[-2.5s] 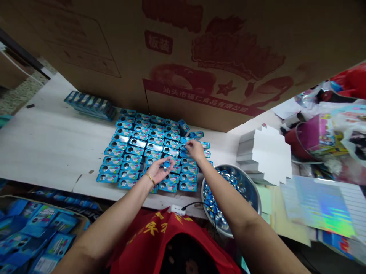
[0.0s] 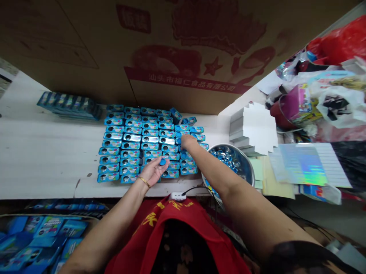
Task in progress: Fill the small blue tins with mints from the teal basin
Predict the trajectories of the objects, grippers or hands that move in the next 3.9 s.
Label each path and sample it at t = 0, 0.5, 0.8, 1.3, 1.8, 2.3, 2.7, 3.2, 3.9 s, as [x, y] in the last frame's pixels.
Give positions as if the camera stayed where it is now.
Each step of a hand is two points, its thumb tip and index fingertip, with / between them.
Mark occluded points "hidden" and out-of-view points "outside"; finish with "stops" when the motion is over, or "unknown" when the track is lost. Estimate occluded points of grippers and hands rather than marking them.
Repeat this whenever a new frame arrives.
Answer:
handful of small blue foil-wrapped pieces: [162, 162] [169, 166] [155, 171] [166, 172] hidden hidden hidden hidden hidden
handful of blue and silver foil-wrapped pieces: hidden hidden hidden hidden hidden hidden [217, 164] [232, 170] [150, 158]
left hand: [161, 158]/[162, 157] [169, 162]/[173, 161] [160, 164]/[163, 166] [167, 169]/[170, 163] [162, 170]/[163, 166] [167, 171]/[168, 168] [192, 178]/[192, 175] [214, 168]/[223, 170] [148, 149]/[152, 150]
right hand: [181, 148]/[182, 141] [182, 160]/[179, 160] [185, 162]/[185, 158] [171, 168]/[170, 164] [188, 172]/[189, 169] [196, 168]/[197, 163] [212, 168]/[211, 160] [232, 169]/[225, 165] [166, 159]/[163, 158]

